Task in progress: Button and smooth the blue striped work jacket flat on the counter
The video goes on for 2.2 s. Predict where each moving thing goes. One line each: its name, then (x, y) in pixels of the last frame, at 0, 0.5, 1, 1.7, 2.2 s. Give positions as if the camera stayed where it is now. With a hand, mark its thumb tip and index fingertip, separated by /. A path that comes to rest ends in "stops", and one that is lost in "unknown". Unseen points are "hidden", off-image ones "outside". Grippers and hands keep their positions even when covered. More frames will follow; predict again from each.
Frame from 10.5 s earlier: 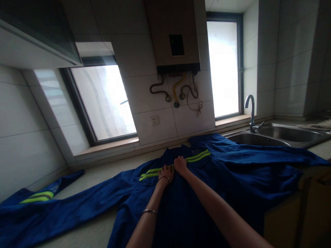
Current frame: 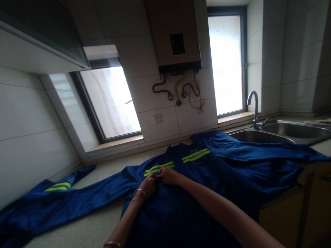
blue work jacket with yellow-green stripes: (184, 197) (184, 197) (184, 197) (185, 194) (182, 187)
left hand: (153, 182)/(159, 181) (153, 182)/(159, 181) (154, 182)/(159, 179) (162, 175)/(159, 168) (161, 168)/(159, 163)
right hand: (162, 178)/(160, 179) (161, 177)/(161, 177) (167, 175)/(163, 166) (185, 164)/(186, 157) (183, 158)/(184, 153)

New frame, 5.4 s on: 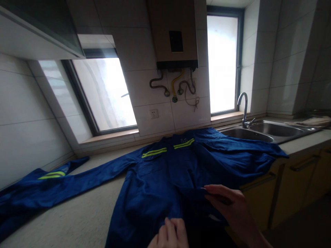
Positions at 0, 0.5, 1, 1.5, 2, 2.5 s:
right hand: (206, 197)/(203, 190) (193, 197)/(187, 193) (195, 203)/(186, 198) (194, 201)/(192, 193) (185, 186)/(181, 182) (182, 182)/(177, 183)

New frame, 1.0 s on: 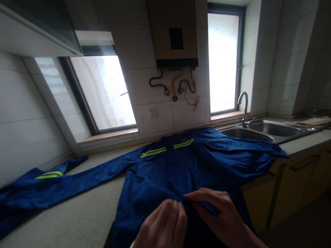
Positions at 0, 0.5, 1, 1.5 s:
right hand: (196, 206)/(187, 200) (194, 203)/(192, 195) (185, 187)/(181, 183) (182, 183)/(177, 184)

